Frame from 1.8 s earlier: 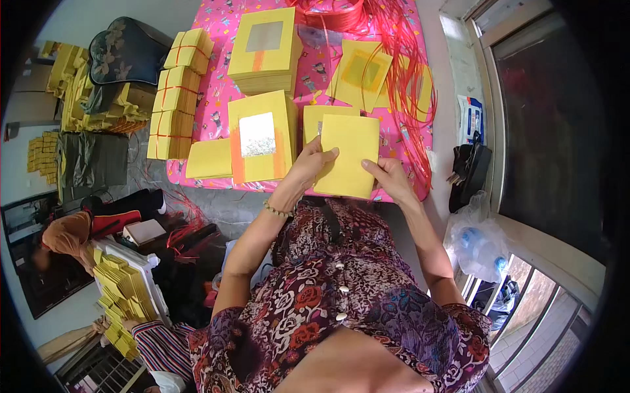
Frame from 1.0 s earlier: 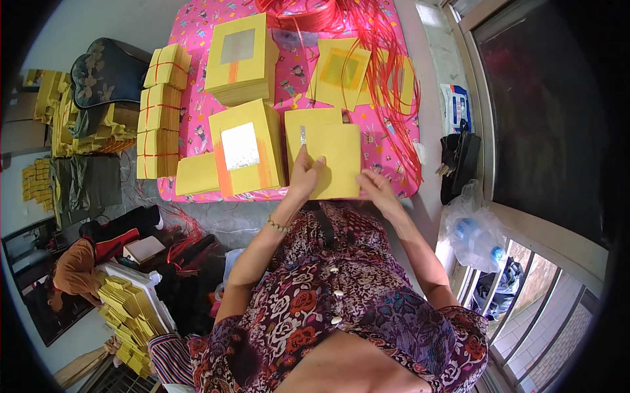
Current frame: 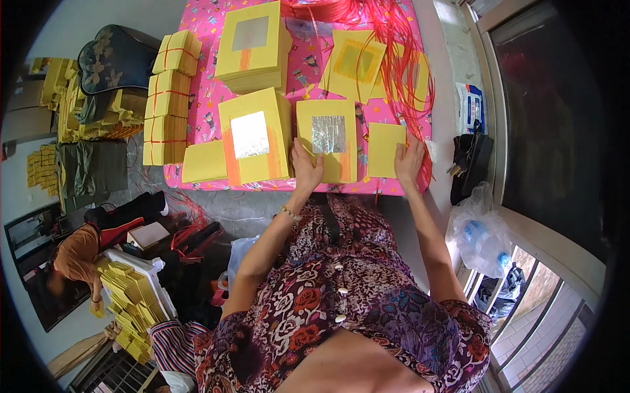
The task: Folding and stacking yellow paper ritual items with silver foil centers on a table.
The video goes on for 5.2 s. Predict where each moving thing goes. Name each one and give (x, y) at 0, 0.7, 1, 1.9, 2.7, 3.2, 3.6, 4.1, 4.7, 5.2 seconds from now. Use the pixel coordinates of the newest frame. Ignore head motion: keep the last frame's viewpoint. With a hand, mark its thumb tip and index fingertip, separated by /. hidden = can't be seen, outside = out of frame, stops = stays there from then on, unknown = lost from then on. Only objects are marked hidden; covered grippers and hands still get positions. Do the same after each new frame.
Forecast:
stack of yellow silver-foil papers: (327, 140) (328, 140) (325, 138) (266, 142) (262, 141) (252, 142) stops
left hand: (320, 154)/(294, 137) (323, 151)/(295, 142) (320, 150)/(295, 144) (247, 159)/(243, 151) (254, 157)/(228, 159) (285, 188)/(271, 169) (284, 186)/(274, 172) stops
right hand: (400, 143)/(407, 138) (342, 150)/(359, 147) (338, 148)/(354, 142) (291, 136)/(292, 123) (286, 140)/(295, 130) (310, 174)/(293, 153) (311, 173)/(301, 156) (305, 166)/(306, 161) (303, 165)/(306, 160) (300, 163)/(302, 155)

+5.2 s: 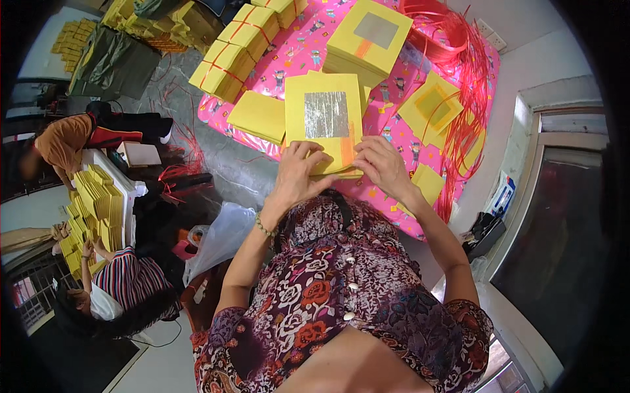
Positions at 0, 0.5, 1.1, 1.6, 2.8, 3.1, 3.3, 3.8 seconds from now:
yellow joss paper sheaf: (323, 120) (322, 103) (322, 123) (352, 148) (358, 132) (358, 135) (363, 138) (371, 145)
left hand: (332, 176)/(327, 160) (294, 149)/(302, 134) (276, 143)/(270, 129) (333, 148)/(337, 119) (347, 123)/(346, 105) (346, 124)/(346, 103) (350, 130)/(347, 107) (357, 138)/(354, 120)
right hand: (357, 166)/(361, 159) (373, 105)/(370, 85) (397, 98)/(368, 95) (347, 127)/(342, 112) (373, 126)/(366, 113) (370, 130)/(367, 112) (369, 140)/(371, 116) (377, 150)/(378, 127)

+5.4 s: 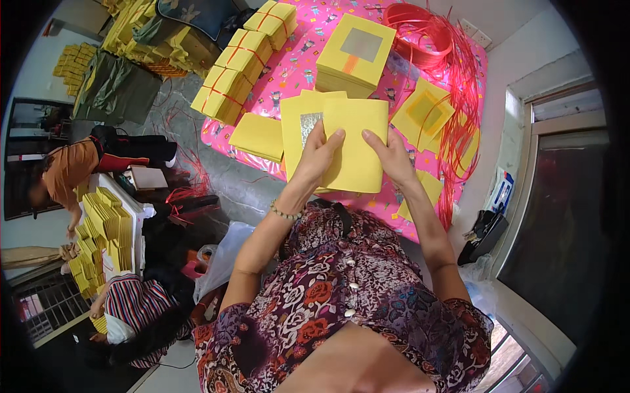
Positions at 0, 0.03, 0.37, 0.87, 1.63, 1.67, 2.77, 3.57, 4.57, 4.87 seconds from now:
yellow joss paper sheaf: (354, 144) (355, 145) (358, 152) (370, 167) (376, 169) (377, 170) (422, 195) (435, 207) (426, 201) (424, 199)
left hand: (343, 130)/(342, 115) (343, 129)/(342, 115) (344, 138)/(341, 120) (348, 152)/(345, 133) (350, 153)/(350, 136) (351, 153)/(351, 136) (379, 175)/(382, 160) (356, 174)/(358, 163) (320, 170)/(319, 158) (318, 184)/(316, 170)
right hand: (365, 132)/(359, 123) (366, 131)/(359, 123) (373, 133)/(364, 127) (390, 138)/(382, 139) (374, 174)/(369, 179) (373, 176)/(369, 181) (417, 174)/(409, 175) (435, 204)/(435, 199) (424, 198)/(435, 194) (429, 199)/(440, 194)

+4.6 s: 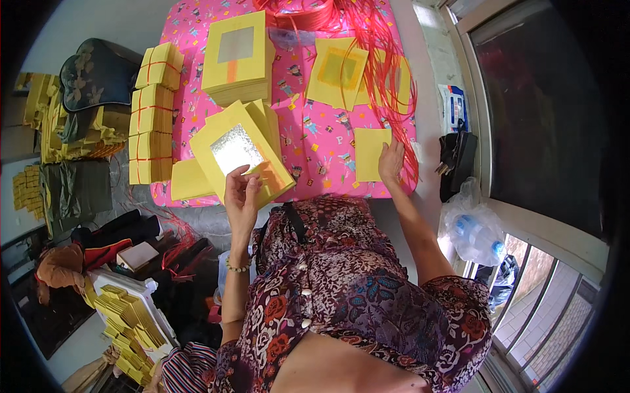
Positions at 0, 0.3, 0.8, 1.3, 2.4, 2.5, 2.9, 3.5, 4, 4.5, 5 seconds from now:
yellow joss paper sheaf: hidden hidden hidden hidden (229, 149) (222, 148) (232, 150) (255, 168) (283, 161) stops
left hand: (253, 178)/(248, 167) (259, 191)/(250, 179) (270, 202)/(258, 187) (271, 200)/(259, 186) (246, 191)/(245, 173) (231, 191)/(226, 176) (209, 196)/(197, 188) (223, 183)/(215, 168) (260, 164)/(256, 146) (266, 155)/(254, 141) (264, 155)/(260, 138)
right hand: (384, 145)/(393, 136) (389, 144)/(398, 134) (305, 177)/(296, 160) (301, 180)/(292, 171) (276, 164)/(271, 155) (272, 146)/(263, 129) (278, 100)/(264, 95) (283, 118)/(267, 118) (286, 141)/(275, 141) (285, 147)/(280, 133) (286, 146)/(281, 136)

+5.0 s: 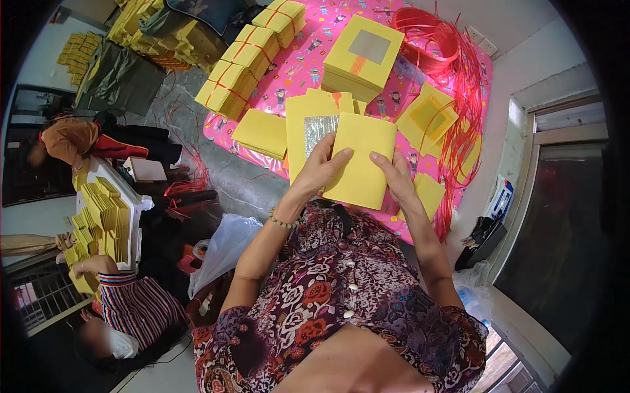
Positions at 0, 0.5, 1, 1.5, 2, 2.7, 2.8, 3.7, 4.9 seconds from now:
yellow joss paper sheaf: (360, 161) (362, 162) (370, 167) (369, 166) (370, 164) (380, 173) (380, 175) (387, 176) (413, 192)
left hand: (352, 150)/(352, 134) (352, 154)/(351, 136) (354, 164)/(350, 145) (351, 157)/(349, 142) (354, 150)/(354, 138) (357, 166)/(353, 144) (356, 166)/(352, 144) (362, 163)/(362, 144) (380, 177)/(380, 165)
right hand: (372, 154)/(367, 143) (373, 160)/(370, 145) (375, 174)/(376, 151) (374, 168)/(373, 147) (374, 157)/(370, 145) (391, 160)/(383, 154) (396, 157)/(388, 152) (386, 190)/(379, 185) (417, 179)/(409, 183)

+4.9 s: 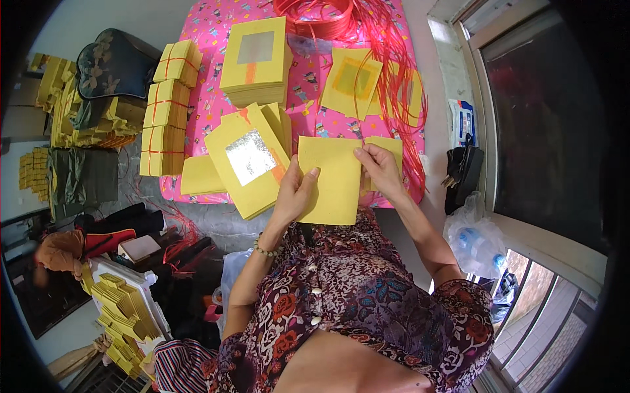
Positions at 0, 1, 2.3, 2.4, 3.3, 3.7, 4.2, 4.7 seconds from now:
yellow joss paper sheaf: (329, 180) (398, 162) (365, 163) stops
left hand: (317, 168)/(314, 155) (296, 175)/(295, 165) (268, 202)/(261, 192) (271, 206)/(261, 194) (278, 203)/(266, 185) (277, 201)/(266, 186) stops
right hand: (356, 150)/(351, 158) (408, 158)/(404, 159) (393, 151)/(397, 145) (369, 154)/(369, 148) (304, 182)/(303, 175) (298, 177)/(302, 174) (300, 176)/(302, 173) (303, 180)/(302, 174)

